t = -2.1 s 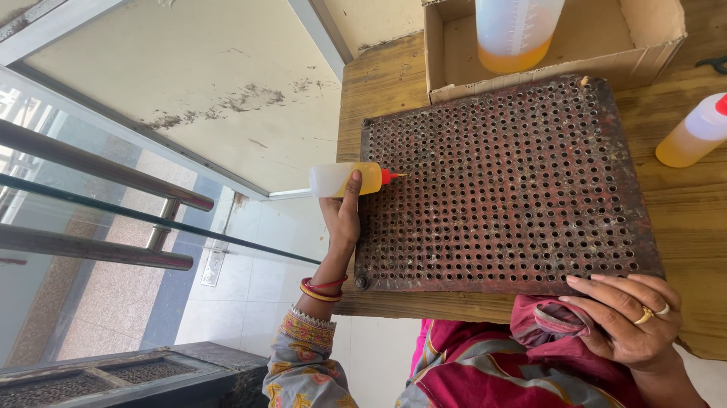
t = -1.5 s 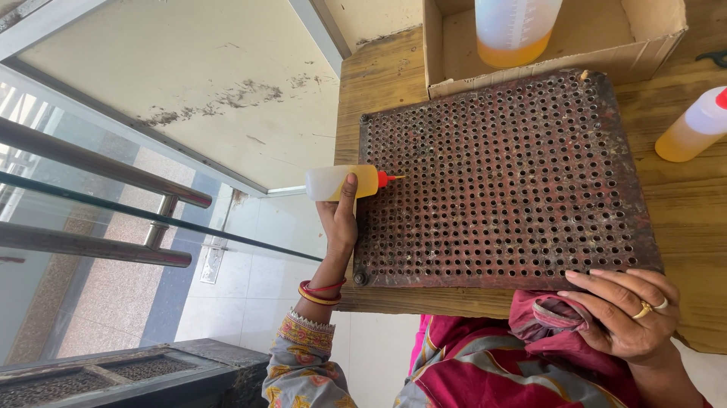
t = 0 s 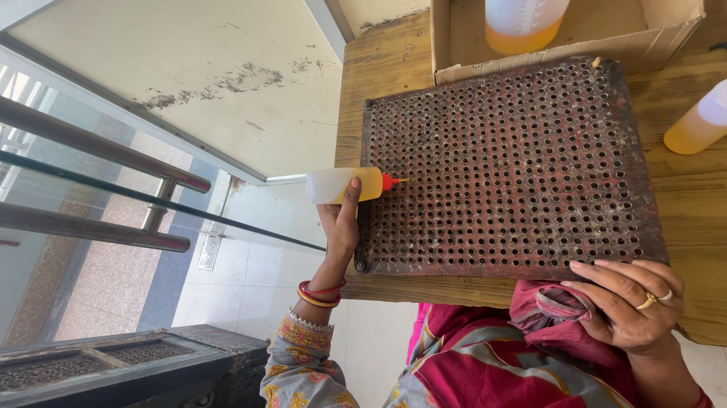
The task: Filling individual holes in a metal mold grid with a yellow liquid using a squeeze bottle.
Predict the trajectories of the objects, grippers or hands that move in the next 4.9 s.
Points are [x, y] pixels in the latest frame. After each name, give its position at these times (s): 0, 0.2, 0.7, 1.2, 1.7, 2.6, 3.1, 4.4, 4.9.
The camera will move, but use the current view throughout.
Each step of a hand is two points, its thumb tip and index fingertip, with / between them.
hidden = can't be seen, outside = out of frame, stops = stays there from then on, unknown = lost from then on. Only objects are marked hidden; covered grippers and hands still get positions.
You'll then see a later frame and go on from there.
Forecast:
small squeeze bottle with red nozzle: [349, 185] [345, 191] [347, 192] [345, 202] [346, 204] [344, 217] [345, 219] [344, 233] [343, 239]
left hand: [353, 180]/[355, 173] [348, 185]/[351, 178] [351, 189]/[354, 182] [347, 198]/[352, 191] [349, 199]/[352, 192] [345, 213]/[349, 201] [350, 214]/[356, 203] [345, 230]/[352, 226] [346, 239]/[348, 229]

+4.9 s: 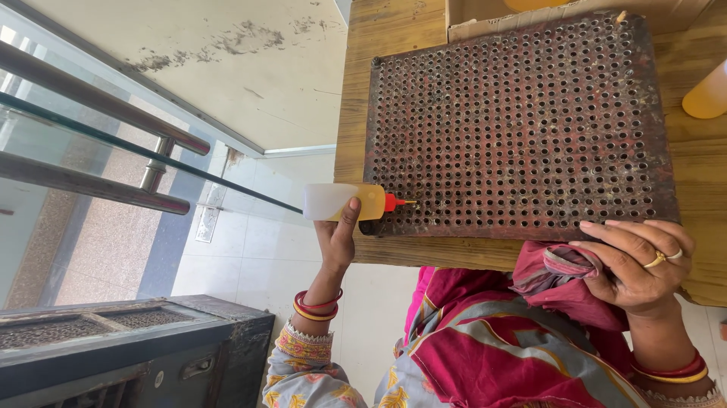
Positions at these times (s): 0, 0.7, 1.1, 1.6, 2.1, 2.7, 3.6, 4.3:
small squeeze bottle with red nozzle: [350, 202] [347, 210] [350, 209] [346, 214] [339, 217] [338, 217] [338, 207] [337, 198]
left hand: [353, 200]/[354, 192] [350, 208]/[352, 197] [355, 208]/[356, 198] [349, 214]/[351, 204] [341, 216]/[340, 205] [342, 215]/[344, 204] [340, 204]/[346, 199] [339, 195]/[344, 188]

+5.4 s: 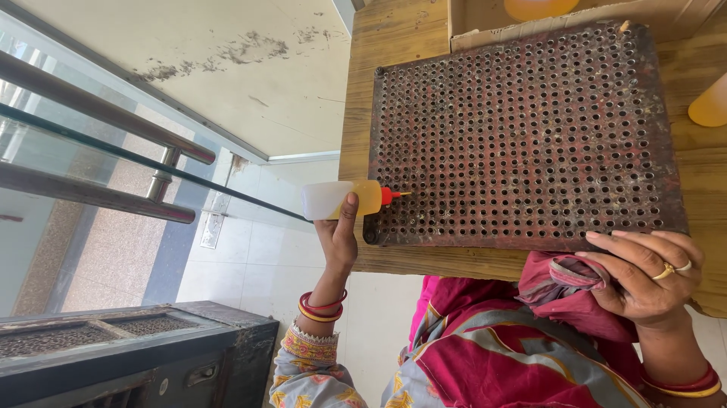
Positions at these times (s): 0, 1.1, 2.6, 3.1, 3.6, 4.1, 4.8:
small squeeze bottle with red nozzle: [348, 199] [349, 181] [350, 165] [352, 159] [353, 155] [354, 148] [354, 140]
left hand: [349, 196]/[355, 190] [352, 177]/[354, 169] [354, 159]/[356, 154] [355, 153]/[356, 148] [358, 149]/[358, 144] [358, 140]/[360, 136] [358, 134]/[357, 131]

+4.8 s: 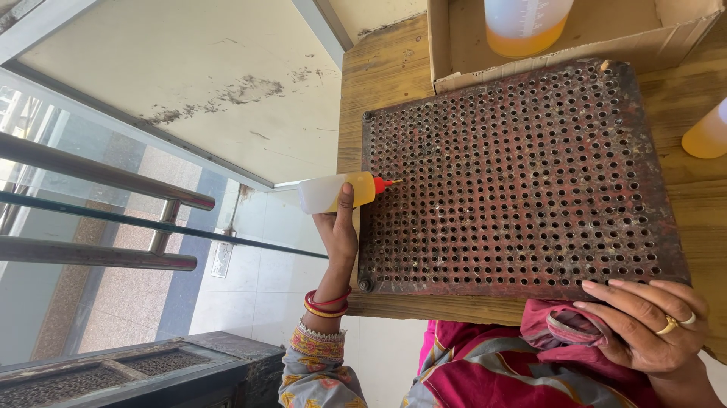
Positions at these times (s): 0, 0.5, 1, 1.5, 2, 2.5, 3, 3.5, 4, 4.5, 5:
small squeeze bottle with red nozzle: [342, 192] [345, 187] [345, 177] [346, 170] [349, 170] [347, 164] [346, 158] [349, 157] [346, 151] stops
left hand: [345, 187]/[345, 180] [349, 182]/[349, 174] [346, 171]/[351, 167] [347, 164]/[349, 158] [352, 164]/[354, 160] [349, 157]/[354, 154] [349, 151]/[354, 148] [351, 149]/[356, 149] [348, 143]/[354, 140] stops

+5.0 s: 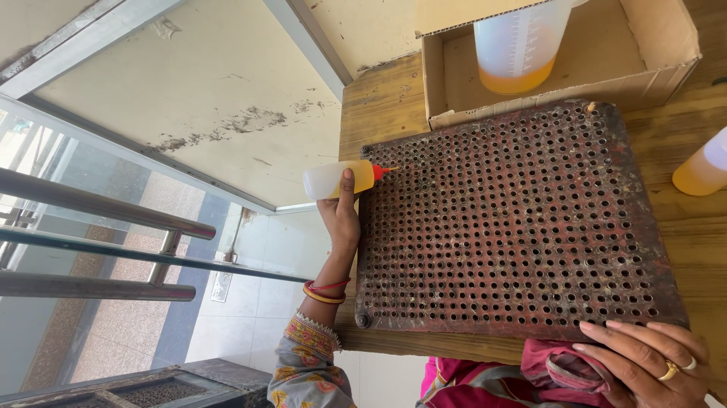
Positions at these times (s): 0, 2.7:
small squeeze bottle with red nozzle: [343, 179] [337, 157]
left hand: [345, 173]/[352, 169] [339, 148]/[348, 149]

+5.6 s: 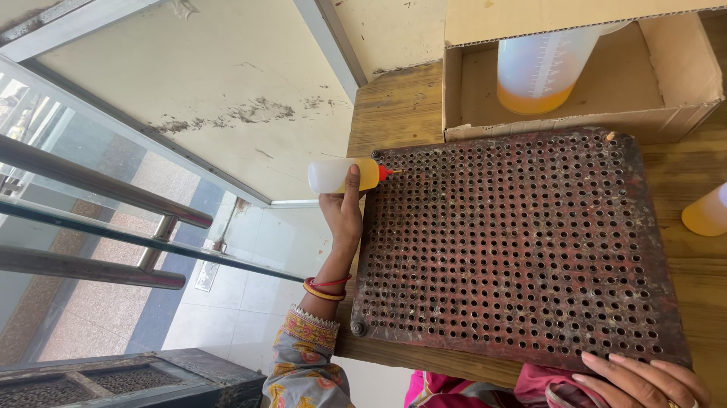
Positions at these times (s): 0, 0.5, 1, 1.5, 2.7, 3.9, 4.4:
small squeeze bottle with red nozzle: [348, 175] [345, 182] [345, 189] [348, 190] [343, 203] [343, 214] [341, 220]
left hand: [352, 168]/[358, 168] [346, 175]/[354, 172] [346, 181]/[354, 178] [351, 185]/[357, 182] [343, 196]/[352, 192] [345, 207]/[351, 201] [343, 214]/[349, 207]

